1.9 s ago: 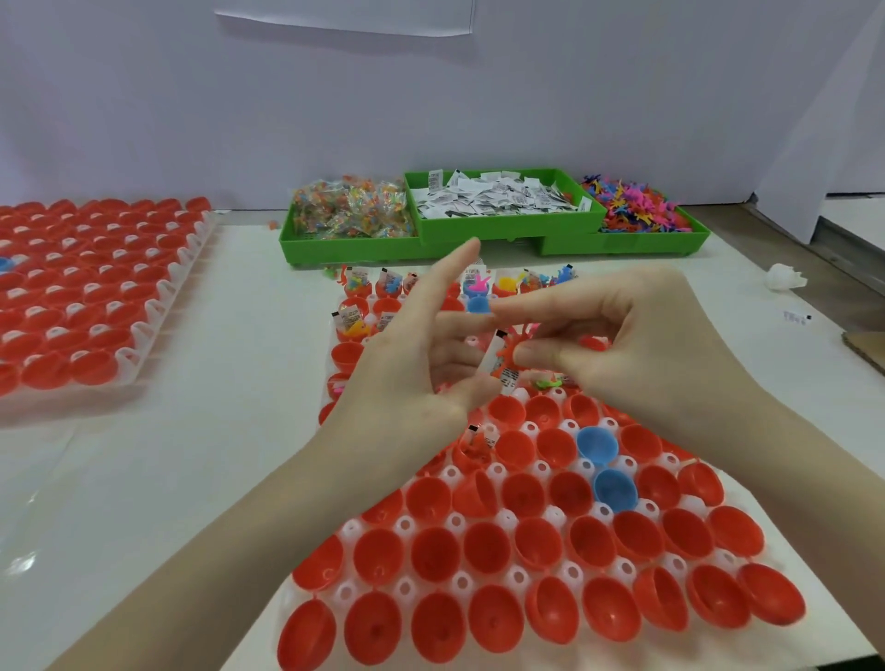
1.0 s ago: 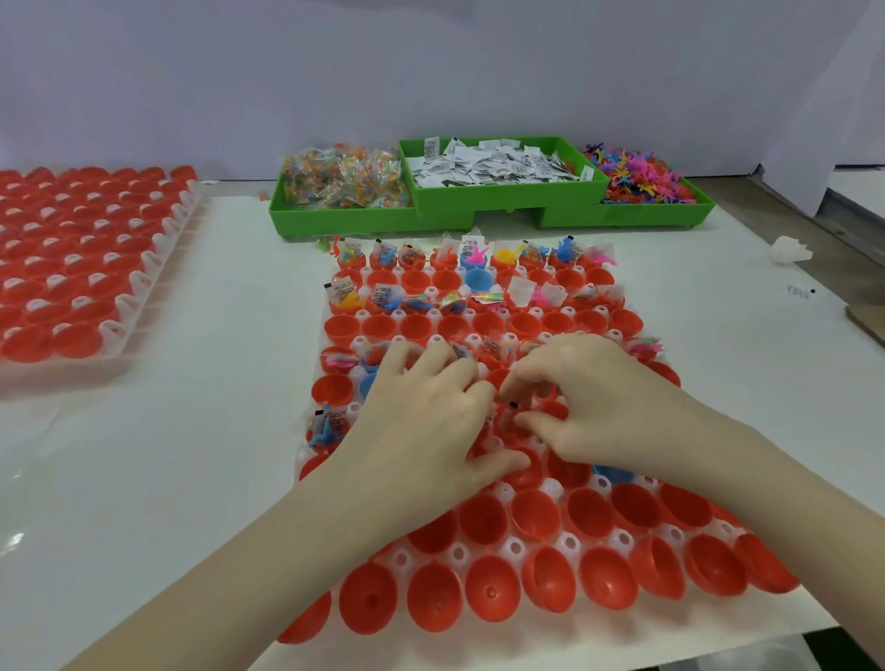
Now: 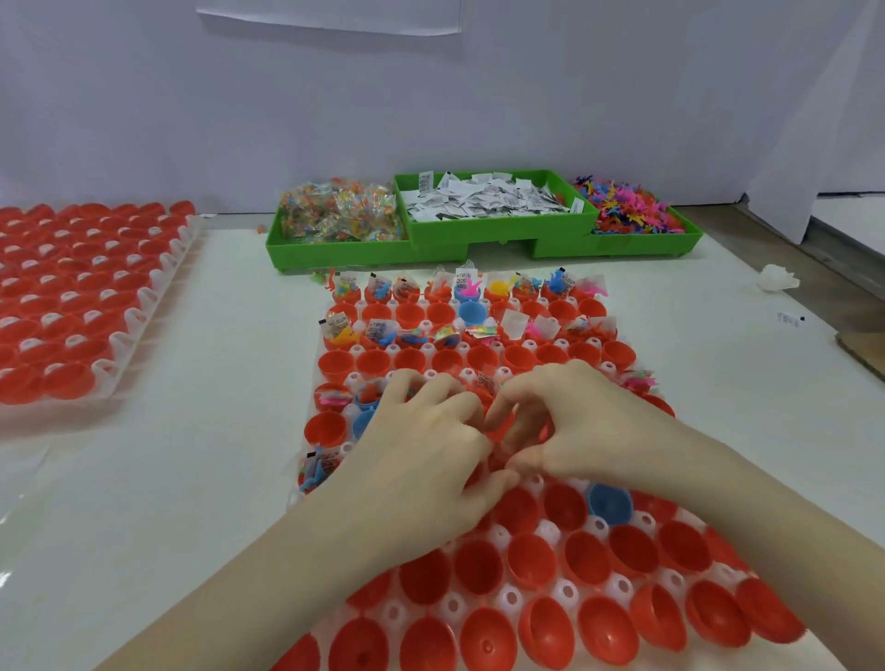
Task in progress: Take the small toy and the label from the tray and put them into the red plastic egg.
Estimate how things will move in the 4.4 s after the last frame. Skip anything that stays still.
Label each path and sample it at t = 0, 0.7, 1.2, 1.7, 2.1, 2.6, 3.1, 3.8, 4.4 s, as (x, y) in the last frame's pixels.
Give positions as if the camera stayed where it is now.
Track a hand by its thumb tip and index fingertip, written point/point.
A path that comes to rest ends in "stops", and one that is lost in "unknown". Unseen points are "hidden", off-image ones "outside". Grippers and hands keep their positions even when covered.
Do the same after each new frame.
white paper label: hidden hidden hidden hidden hidden hidden hidden (514, 169) (488, 223)
clear candy packet: hidden hidden hidden hidden hidden hidden (342, 190) (371, 203) (469, 211)
left hand: (524, 469)/(478, 486) (327, 203)/(319, 217) (348, 232)/(340, 214) (332, 234)/(328, 227) (331, 238)/(318, 238) (331, 214)/(328, 213) (341, 189)/(345, 183) (376, 195)/(374, 187) (495, 212)/(484, 184)
right hand: (498, 466)/(475, 434) (616, 204)/(618, 202) (602, 215)/(611, 196) (601, 183)/(607, 177) (625, 156)/(619, 155) (613, 168)/(590, 155) (482, 217)/(493, 213) (509, 157)/(513, 172) (492, 184)/(490, 216)

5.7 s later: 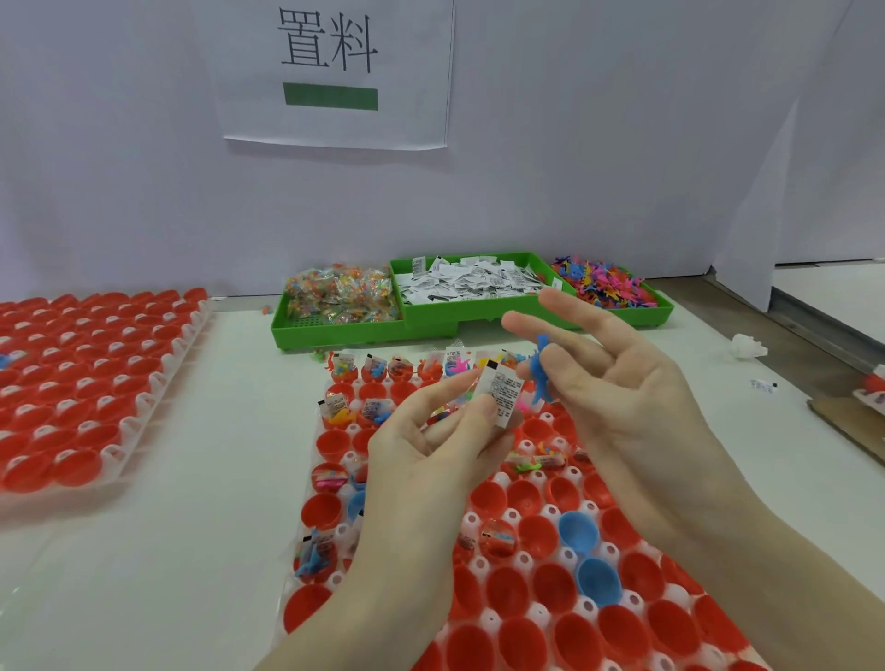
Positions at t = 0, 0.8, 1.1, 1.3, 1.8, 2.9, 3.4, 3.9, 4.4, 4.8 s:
small blue toy: (541, 368) (524, 401) (506, 413) (505, 421) (515, 436) (544, 527) (543, 537) (541, 547) stops
white paper label: (499, 392) (509, 412) (495, 407) (495, 419) (509, 423) (532, 533) stops
left hand: (499, 385)/(492, 360) (507, 432)/(514, 357) (507, 423)/(527, 381) (503, 419)/(519, 389) (505, 435)/(512, 394) (559, 571)/(523, 506) (537, 571)/(504, 568) (516, 462)/(481, 444) (322, 296)/(311, 306) (355, 306)/(325, 314)
right hand: (543, 350)/(525, 293) (557, 395)/(530, 370) (523, 407)/(509, 374) (541, 365)/(494, 388) (494, 433)/(487, 427) (519, 523)/(513, 519) (525, 531)/(511, 522) (530, 485)/(527, 464) (598, 293)/(600, 295) (583, 310)/(581, 304)

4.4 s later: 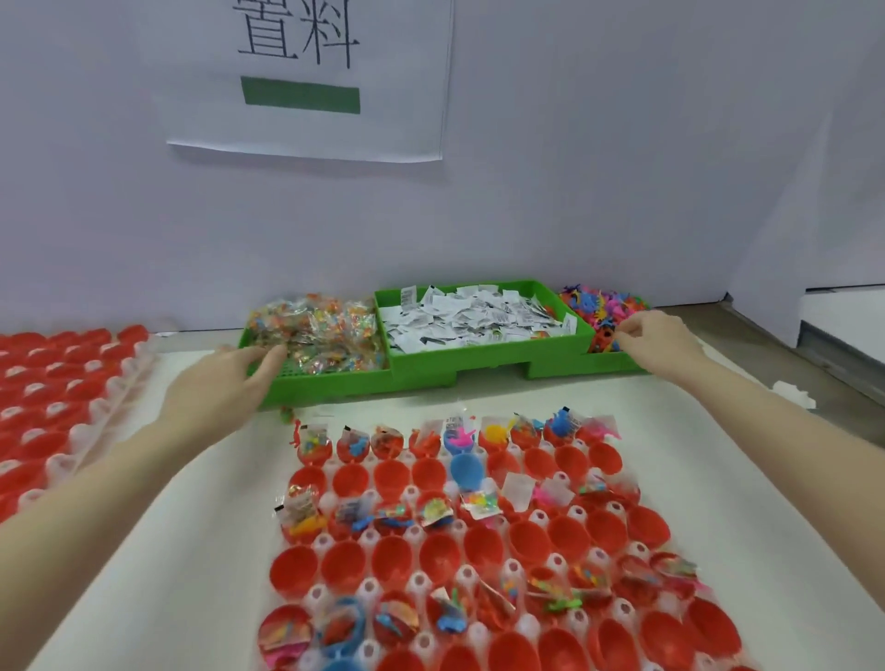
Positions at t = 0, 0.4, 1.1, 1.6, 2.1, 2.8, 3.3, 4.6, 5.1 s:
clear candy packet: hidden hidden hidden (275, 316) (281, 319) (418, 358) hidden hidden hidden
white paper label: hidden hidden hidden hidden (479, 329) (462, 306) (510, 428) (684, 640) outside
small orange-red toy: hidden hidden hidden hidden hidden hidden hidden (693, 597) outside
left hand: (285, 339)/(273, 347) (328, 345)/(293, 352) (346, 347)/(327, 330) (279, 306)/(287, 330) (275, 309)/(285, 307) (414, 349)/(414, 348) (513, 462)/(511, 437) (709, 663)/(714, 594) (683, 669)/(680, 631)
right hand: (614, 329)/(614, 330) (593, 345)/(590, 337) (622, 305)/(625, 302) (483, 324)/(495, 327) (468, 324)/(486, 328) (448, 278)/(451, 305) (502, 466)/(471, 448) (726, 593)/(681, 550) (644, 638)/(643, 662)

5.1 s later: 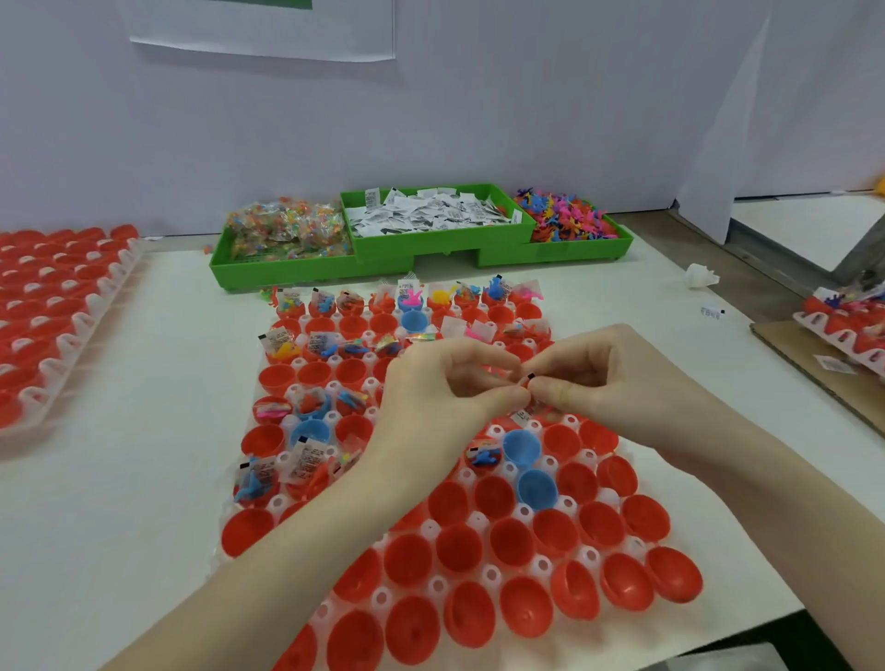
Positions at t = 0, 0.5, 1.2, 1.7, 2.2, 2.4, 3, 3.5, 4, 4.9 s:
white paper label: (526, 396) (521, 419) (516, 448) hidden hidden hidden hidden hidden hidden hidden
clear candy packet: hidden hidden hidden hidden hidden hidden hidden (255, 227) (261, 228) (367, 223)
white paper label: hidden hidden hidden hidden hidden hidden hidden hidden (429, 228) (402, 196)
left hand: (535, 392)/(532, 365) (551, 477)/(507, 426) (513, 402)/(489, 376) (257, 223)/(261, 244) (298, 252)/(286, 250) (302, 253)/(292, 260) (306, 250)/(297, 258) (276, 216)/(267, 226) (277, 217)/(266, 219) (366, 223)/(378, 232)
right hand: (518, 386)/(505, 381) (530, 438)/(511, 446) (511, 465)/(495, 431) (555, 214)/(552, 218) (538, 235)/(548, 231) (541, 216)/(556, 227) (514, 191)/(505, 178) (418, 220)/(432, 228) (417, 222)/(421, 216) (407, 186)/(403, 204)

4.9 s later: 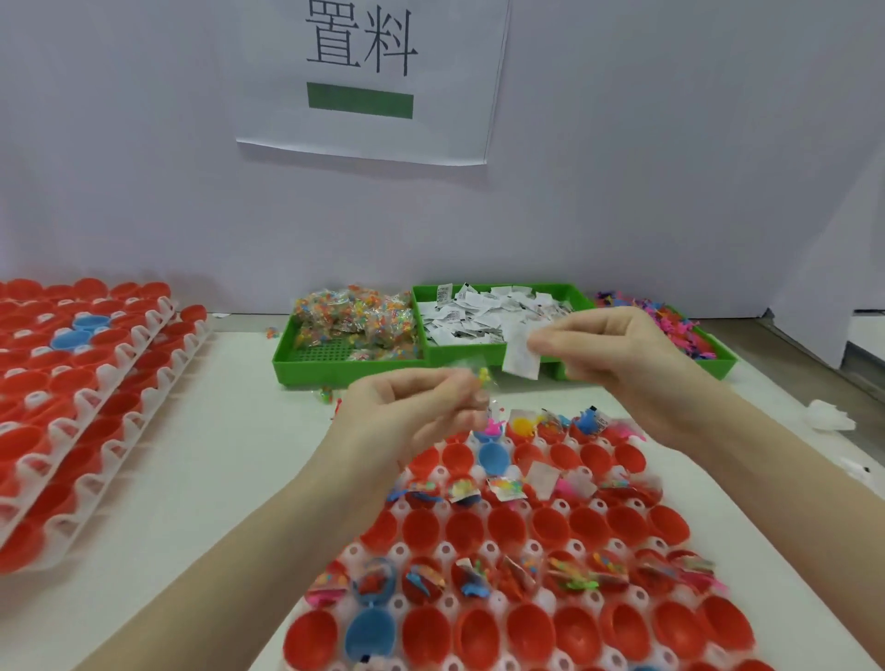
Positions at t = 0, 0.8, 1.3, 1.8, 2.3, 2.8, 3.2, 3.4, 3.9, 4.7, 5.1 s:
white paper label: (523, 351) (666, 565) outside (723, 627) (720, 670) hidden hidden hidden hidden hidden hidden
small green toy: hidden (761, 554) outside (746, 640) outside outside outside outside outside stops
left hand: (474, 378)/(482, 382) (676, 578)/(697, 592) outside/(797, 661) (731, 632)/(772, 640) outside/(728, 639) outside outside outside (417, 372)/(405, 385) (394, 345)/(362, 340) (371, 354)/(344, 337)
right hand: (534, 345)/(521, 358) (767, 526)/(688, 423) (819, 614)/(747, 370) (691, 566)/(647, 470) outside/(686, 640) outside outside outside outside/(693, 664) (622, 349)/(640, 349) (656, 308)/(640, 315)

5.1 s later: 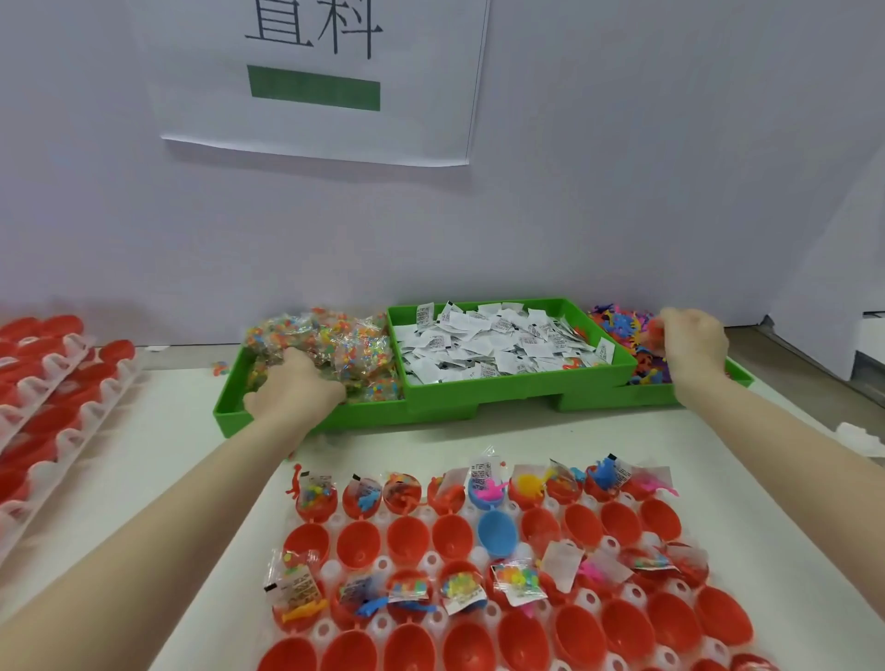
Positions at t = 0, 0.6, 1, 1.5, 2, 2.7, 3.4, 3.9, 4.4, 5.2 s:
clear candy packet: hidden (297, 348) (289, 356) (483, 462) hidden hidden hidden hidden hidden hidden
white paper label: hidden hidden (507, 349) (531, 472) outside outside outside outside outside hidden
small orange-red toy: (655, 332) hidden hidden hidden hidden hidden outside outside outside outside
left hand: (338, 385)/(305, 366) (302, 364)/(311, 333) (297, 358)/(291, 335) (503, 459)/(482, 414) outside/(754, 620) outside unknown
right hand: (661, 321)/(643, 328) (490, 367)/(504, 350) (494, 352)/(514, 354) (534, 479)/(535, 499) outside/(727, 656) unknown

